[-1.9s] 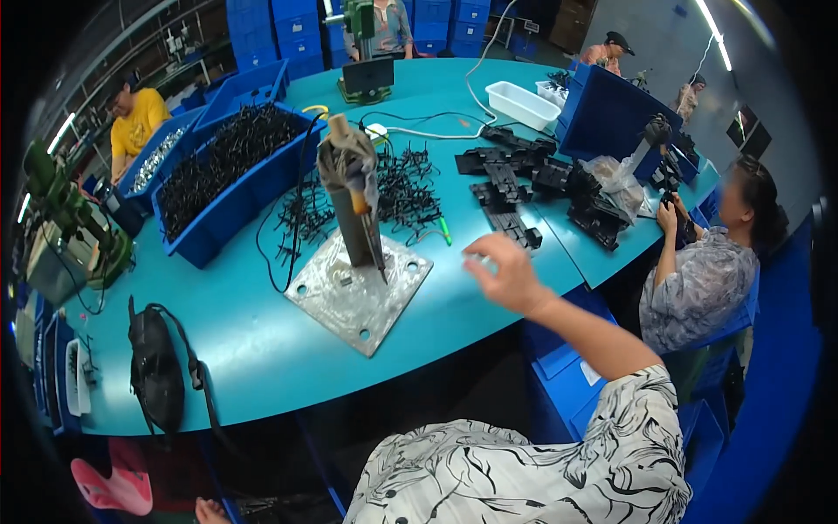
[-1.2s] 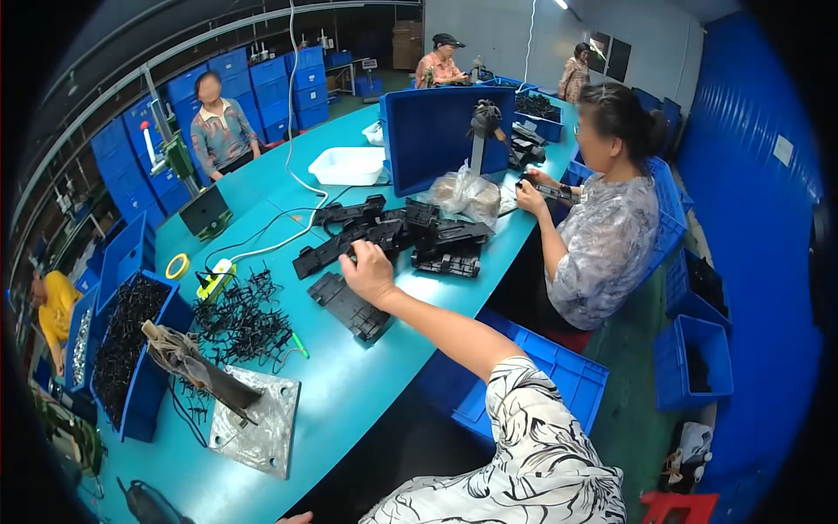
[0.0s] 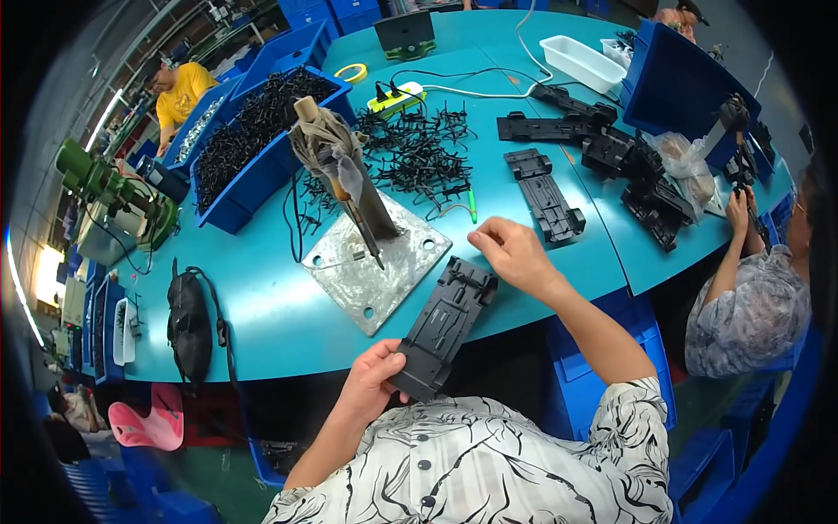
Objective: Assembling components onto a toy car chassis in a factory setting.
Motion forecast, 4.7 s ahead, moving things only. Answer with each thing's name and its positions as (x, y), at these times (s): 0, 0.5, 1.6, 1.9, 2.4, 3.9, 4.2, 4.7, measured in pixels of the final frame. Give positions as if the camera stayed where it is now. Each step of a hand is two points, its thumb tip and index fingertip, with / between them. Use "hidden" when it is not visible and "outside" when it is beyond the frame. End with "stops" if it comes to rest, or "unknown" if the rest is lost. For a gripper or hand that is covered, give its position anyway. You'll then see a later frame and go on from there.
black toy car chassis: (443, 327) (445, 335) (439, 338) (445, 335) (461, 315) (474, 305) (468, 306) (465, 307)
small black pronged plastic part: hidden hidden (479, 246) (484, 257) (444, 337) (465, 349) (517, 297) (513, 285)
left hand: (402, 356)/(413, 348) (410, 355)/(422, 348) (414, 358)/(427, 352) (408, 355)/(419, 344) (440, 345)/(442, 333) (448, 336)/(453, 327) stops
right hand: (475, 238)/(480, 241) (454, 208)/(439, 194) (504, 253)/(500, 243) (500, 258)/(489, 249) (469, 348)/(464, 340) (479, 357)/(478, 348) (524, 298)/(525, 272) (532, 283)/(521, 273)

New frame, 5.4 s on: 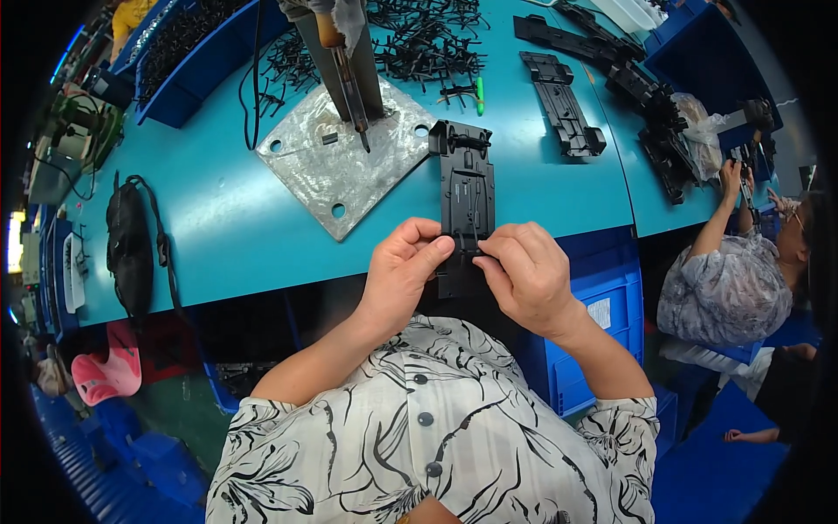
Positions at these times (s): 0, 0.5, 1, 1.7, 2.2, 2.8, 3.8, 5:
black toy car chassis: (465, 207) (467, 202) (483, 187) (510, 203) (518, 205) (436, 191) (412, 161) (409, 161)
small black pronged plastic part: (469, 246) (469, 253) (489, 246) (479, 231) hidden hidden hidden hidden
left hand: (448, 239)/(448, 232) (452, 240)/(445, 236) (457, 241)/(450, 235) (461, 250)/(462, 231) (443, 262)/(444, 227) (360, 211)/(383, 216) (335, 164)/(361, 171) (332, 159)/(359, 167)
right hand: (487, 259)/(491, 248) (481, 268)/(486, 256) (495, 256)/(497, 254) (486, 249)/(494, 243) (500, 234)/(490, 261) (430, 206)/(409, 218) unknown

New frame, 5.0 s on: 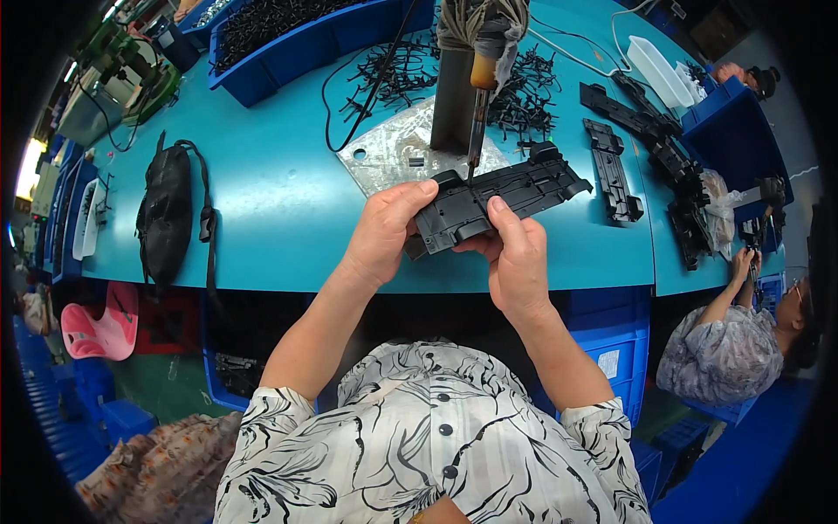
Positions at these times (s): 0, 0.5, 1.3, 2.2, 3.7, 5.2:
black toy car chassis: (498, 200) (496, 199) (495, 203) (496, 199) (486, 187) (484, 185)
left hand: (429, 182)/(446, 195) (427, 181)/(446, 194) (432, 177)/(446, 191) (428, 178)/(448, 191) (413, 172)/(433, 179) (411, 172)/(433, 178)

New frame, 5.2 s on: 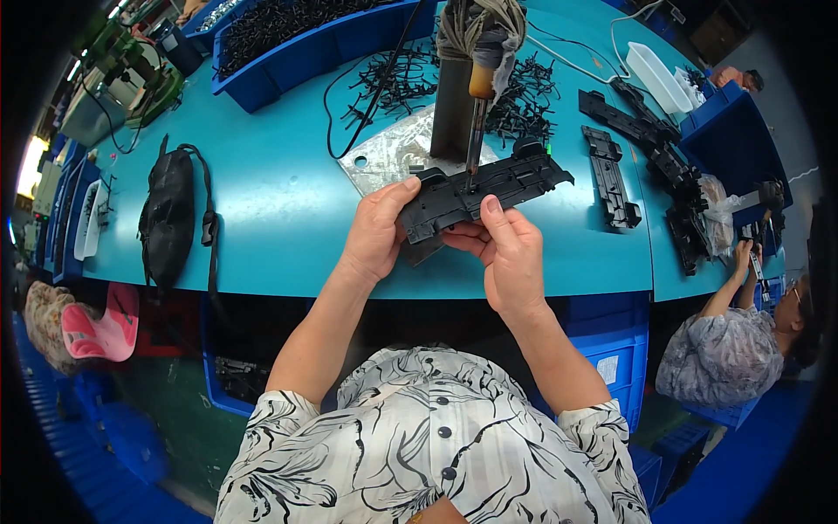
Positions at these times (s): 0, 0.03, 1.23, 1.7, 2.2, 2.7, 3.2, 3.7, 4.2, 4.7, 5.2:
black toy car chassis: (483, 193) (483, 192) (485, 181) (483, 179) (484, 179) (483, 180) (482, 178) (482, 179) (475, 202) (538, 250) (501, 301)
right hand: (494, 197)/(469, 211) (495, 197)/(470, 210) (497, 187)/(470, 197) (495, 185)/(466, 192) (493, 184)/(465, 192) (492, 185)/(463, 192) (491, 185)/(464, 191) (491, 185)/(464, 194) (479, 209)/(468, 213) (517, 267)/(511, 264) (525, 282)/(506, 271)

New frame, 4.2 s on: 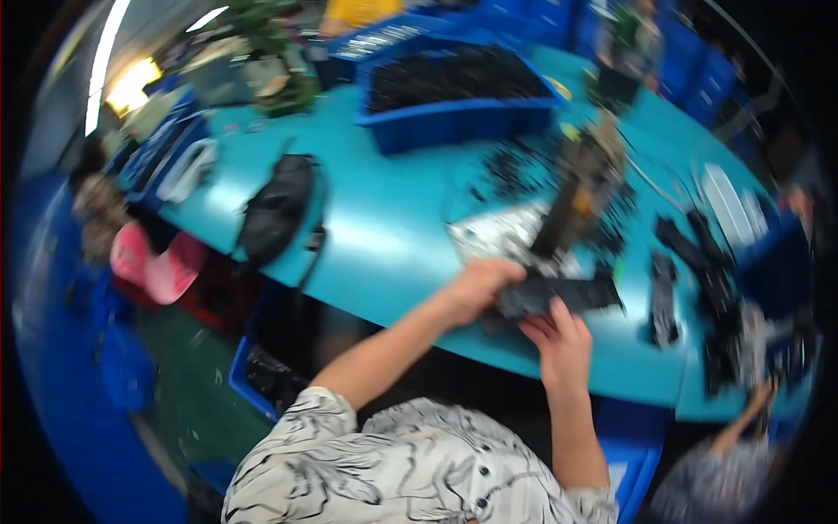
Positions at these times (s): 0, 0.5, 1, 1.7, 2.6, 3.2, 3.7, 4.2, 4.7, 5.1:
black toy car chassis: (557, 296) (595, 348) (551, 383) (524, 395) (538, 421) (538, 421) (543, 419) (551, 408) (545, 392) (542, 391)
left hand: (518, 271)/(522, 280) (539, 324)/(552, 323) (538, 320)/(553, 334) (525, 343)/(530, 342) (549, 384)/(552, 382) (548, 385)/(551, 379) (552, 382)/(551, 381) (552, 371)/(554, 367) stops
right hand: (559, 303)/(548, 304) (574, 358)/(569, 356) (575, 373)/(564, 359) (560, 369)/(567, 351) (563, 396)/(558, 400) (564, 399)/(561, 403) (565, 402)/(566, 394) (578, 390)/(589, 391) (533, 400)/(575, 377) (532, 397)/(573, 372)

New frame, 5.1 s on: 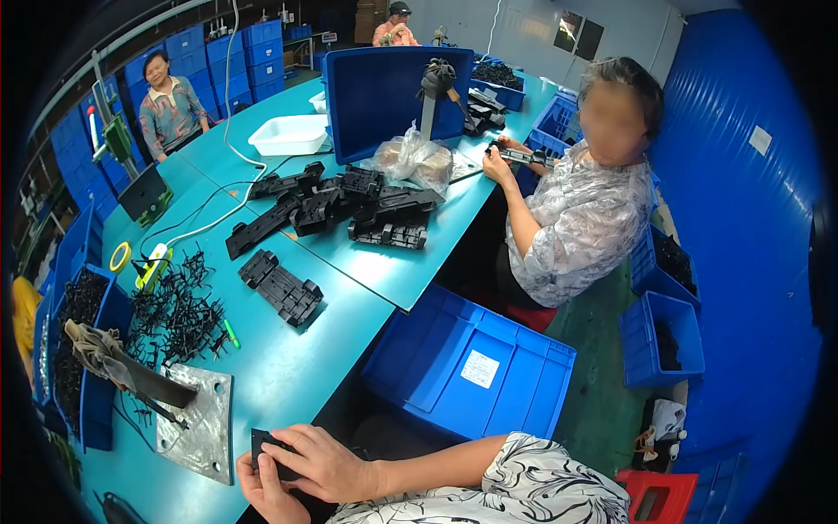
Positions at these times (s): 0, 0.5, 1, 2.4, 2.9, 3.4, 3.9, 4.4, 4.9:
black toy car chassis: (285, 474) (296, 470) (303, 471) (259, 472) (247, 469) (244, 471) (242, 474) stops
left hand: (259, 457)/(263, 455) (269, 462)/(267, 444) (255, 460)/(249, 443) (209, 445)/(219, 438) (196, 434)/(206, 430) (193, 434)/(204, 429) stops
right hand: (295, 480)/(271, 443) (289, 455)/(276, 429) (282, 443)/(269, 442) (239, 430)/(235, 424) (235, 426)/(231, 419) (232, 425)/(229, 418) stops

